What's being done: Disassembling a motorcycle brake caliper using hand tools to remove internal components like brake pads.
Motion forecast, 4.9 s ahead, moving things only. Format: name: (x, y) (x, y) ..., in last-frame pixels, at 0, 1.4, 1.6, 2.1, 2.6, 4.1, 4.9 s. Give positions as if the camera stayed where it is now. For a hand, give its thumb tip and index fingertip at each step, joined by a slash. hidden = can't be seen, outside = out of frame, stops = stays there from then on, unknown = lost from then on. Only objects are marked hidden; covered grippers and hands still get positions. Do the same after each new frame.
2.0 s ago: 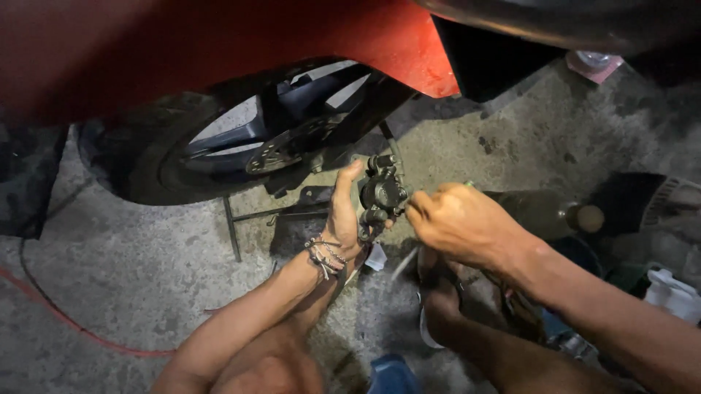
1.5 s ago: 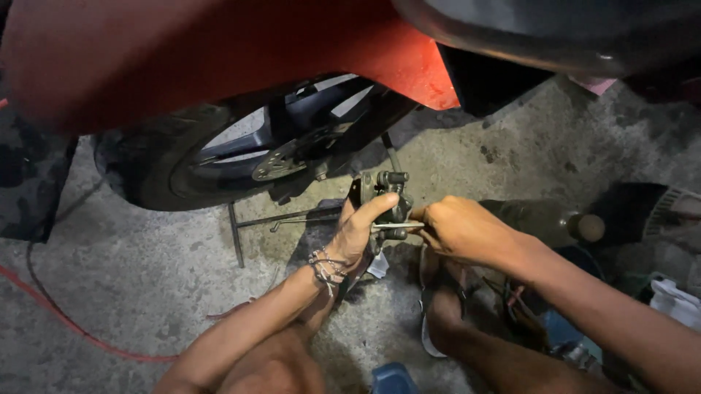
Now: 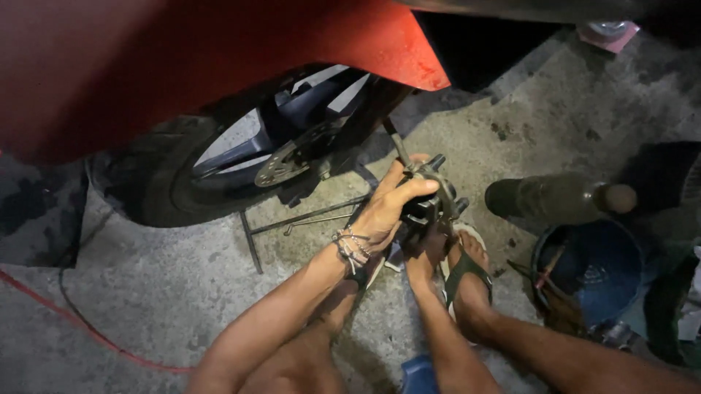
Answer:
motorcycle brake caliper: (427, 197) (428, 205) (424, 202) (422, 194) (401, 186) (393, 168) (396, 169)
left hand: (435, 183)/(428, 160) (393, 185)/(415, 167) (392, 181)/(416, 167) (390, 177)/(390, 157) (379, 185)/(384, 148) (382, 179)/(368, 147) (380, 164)/(379, 157)
right hand: (398, 240)/(412, 239) (424, 229)/(436, 228) (416, 231)/(435, 232) (439, 210)/(451, 187) (426, 194)/(423, 189) (426, 151)/(402, 185) (432, 157)/(407, 190)

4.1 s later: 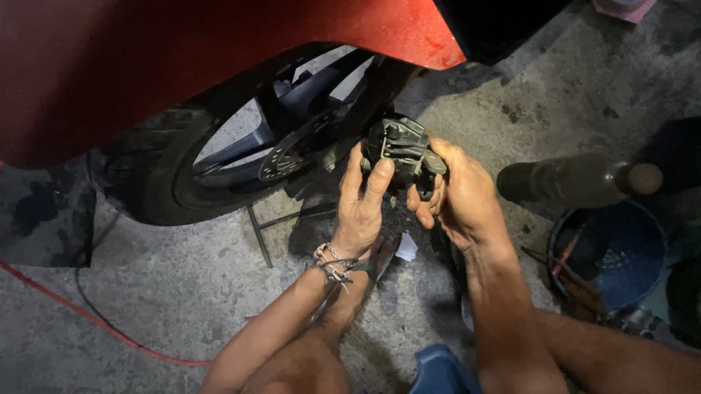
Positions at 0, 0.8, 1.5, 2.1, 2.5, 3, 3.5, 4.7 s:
left hand: (390, 163)/(374, 131) (387, 147)/(385, 140) (386, 144)/(384, 147) (398, 145)/(388, 140) (397, 156)/(382, 141) (393, 160)/(387, 148) (392, 162)/(387, 152) (424, 177)/(389, 140)
right hand: (436, 132)/(412, 169) (442, 137)/(416, 174) (451, 118)/(433, 177) (447, 125)/(417, 153) (432, 142)/(417, 129) (422, 149)/(412, 142) (418, 154)/(411, 148) (461, 189)/(468, 186)

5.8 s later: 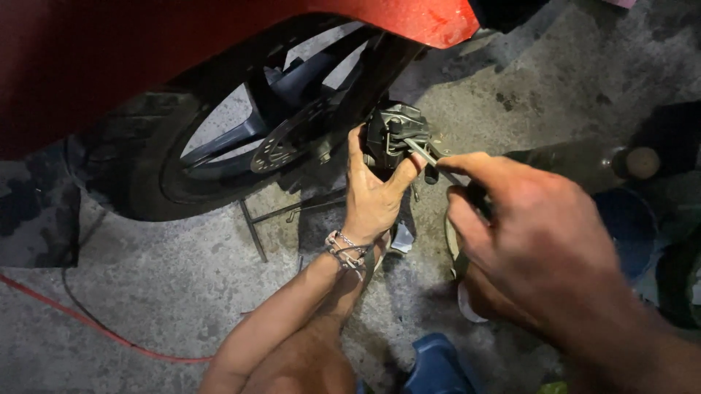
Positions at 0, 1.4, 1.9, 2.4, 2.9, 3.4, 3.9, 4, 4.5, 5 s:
motorcycle brake caliper: (395, 137) (396, 140) (379, 147) (375, 150) (374, 151) (371, 160) (351, 167) stops
flathead screwdriver: (442, 170) (476, 177) (476, 163) (453, 157) (451, 158) (463, 165) (438, 154) (432, 153) (419, 150) (412, 157)
left hand: (416, 163)/(374, 125) (411, 153)/(380, 129) (370, 163)/(406, 160) (361, 163)/(404, 166) (360, 164)/(408, 165) (347, 170)/(402, 154) (314, 153)/(381, 152) (313, 152)/(382, 152) (312, 152)/(383, 152) (311, 150)/(376, 143)
right hand: (447, 198)/(442, 167) (492, 197)/(473, 176) (488, 180)/(468, 157) (469, 172)/(448, 158) (464, 171)/(448, 156) (472, 175)/(455, 157) (455, 163)/(435, 155) (449, 159)/(427, 156) (433, 149)/(419, 147) (425, 162)/(408, 155)

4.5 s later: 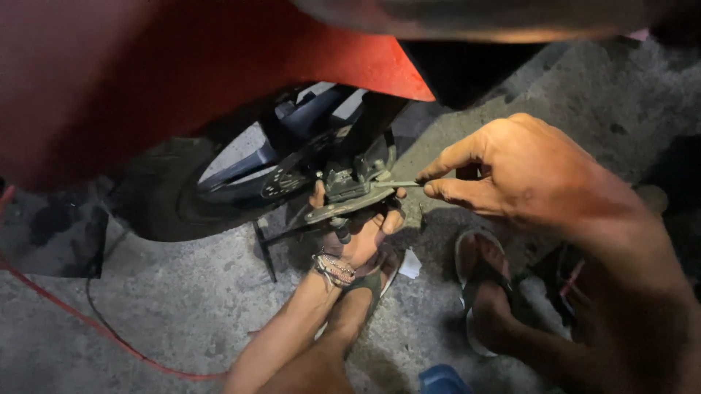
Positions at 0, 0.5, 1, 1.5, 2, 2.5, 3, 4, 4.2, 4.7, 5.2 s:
motorcycle brake caliper: (349, 195) (350, 193) (345, 191) (336, 185) (333, 184) (339, 187) (337, 186) (342, 187) (350, 189) (361, 188) (359, 188)
flathead screwdriver: (416, 184) (410, 190) (400, 194) (400, 192) (418, 187) (403, 189) (388, 181) (405, 194) (410, 180) (415, 174) (394, 189)
left hand: (318, 181)/(386, 182) (318, 178)/(379, 173) (308, 175)/(372, 168) (297, 168)/(367, 173) (296, 170)/(365, 182) (302, 170)/(367, 171) (302, 167)/(368, 168) (304, 170)/(367, 173) (311, 172)/(373, 166) (314, 172)/(383, 170) (319, 176)/(373, 162)
right hand: (429, 185)/(418, 181) (421, 196)/(407, 188) (419, 215)/(393, 190) (414, 211)/(395, 186) (437, 202)/(415, 187) (416, 204)/(394, 187) (397, 199)/(400, 179) (423, 218)/(395, 199) (434, 192)/(408, 174) (416, 182)/(402, 163) (403, 195)/(406, 186)

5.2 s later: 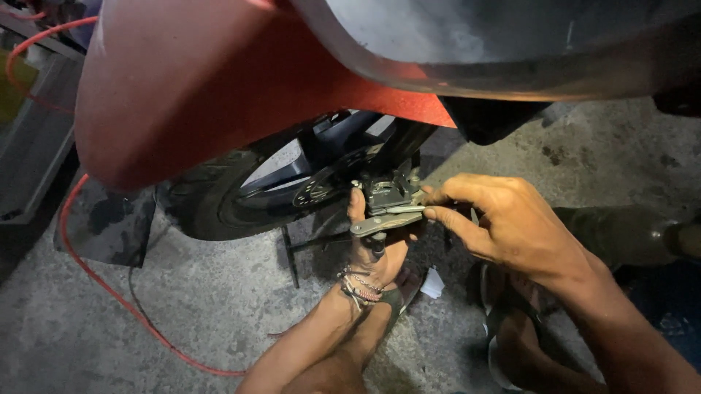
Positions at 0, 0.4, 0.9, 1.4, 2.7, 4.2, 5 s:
motorcycle brake caliper: (388, 205) (393, 204) (397, 202) (399, 202) (417, 201) stops
flathead screwdriver: (423, 208) (445, 208) (438, 208) (442, 216) (445, 215) (446, 212) (476, 219)
left hand: (351, 190)/(403, 180) (349, 196)/(423, 191) (353, 206)/(423, 200) (346, 204)/(391, 179) (395, 204)/(402, 180) (415, 210)/(416, 179) (410, 202)/(416, 181)
right hand: (431, 214)/(434, 205) (448, 215)/(446, 209) (450, 216)/(440, 209) (451, 222)/(447, 217) (469, 239)/(444, 221) (464, 217)/(434, 211) (500, 246)/(472, 220)

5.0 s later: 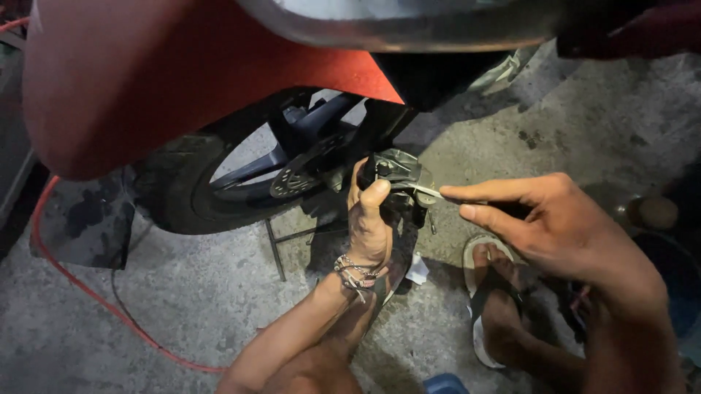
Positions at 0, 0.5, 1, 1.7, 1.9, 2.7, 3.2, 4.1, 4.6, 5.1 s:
flathead screwdriver: (445, 196) (424, 190) (426, 184) (425, 181) (417, 178) (428, 158) (435, 145) (470, 173) (449, 161) (449, 160)
left hand: (383, 184)/(389, 164) (390, 188)/(392, 164) (417, 190)/(389, 162) (423, 193)/(393, 164) (419, 189)/(395, 165) (402, 202)/(385, 160) (419, 202)/(388, 163) (355, 189)/(394, 155) (360, 188)/(386, 154) (360, 187)/(388, 151)
right hand: (468, 221)/(441, 198) (439, 206)/(413, 194) (428, 203)/(450, 210) (476, 155)/(442, 156) (460, 169)/(445, 163) (406, 188)/(430, 182) (399, 193)/(438, 177) (433, 173)/(423, 159) (418, 175)/(411, 163) (409, 178)/(414, 169)

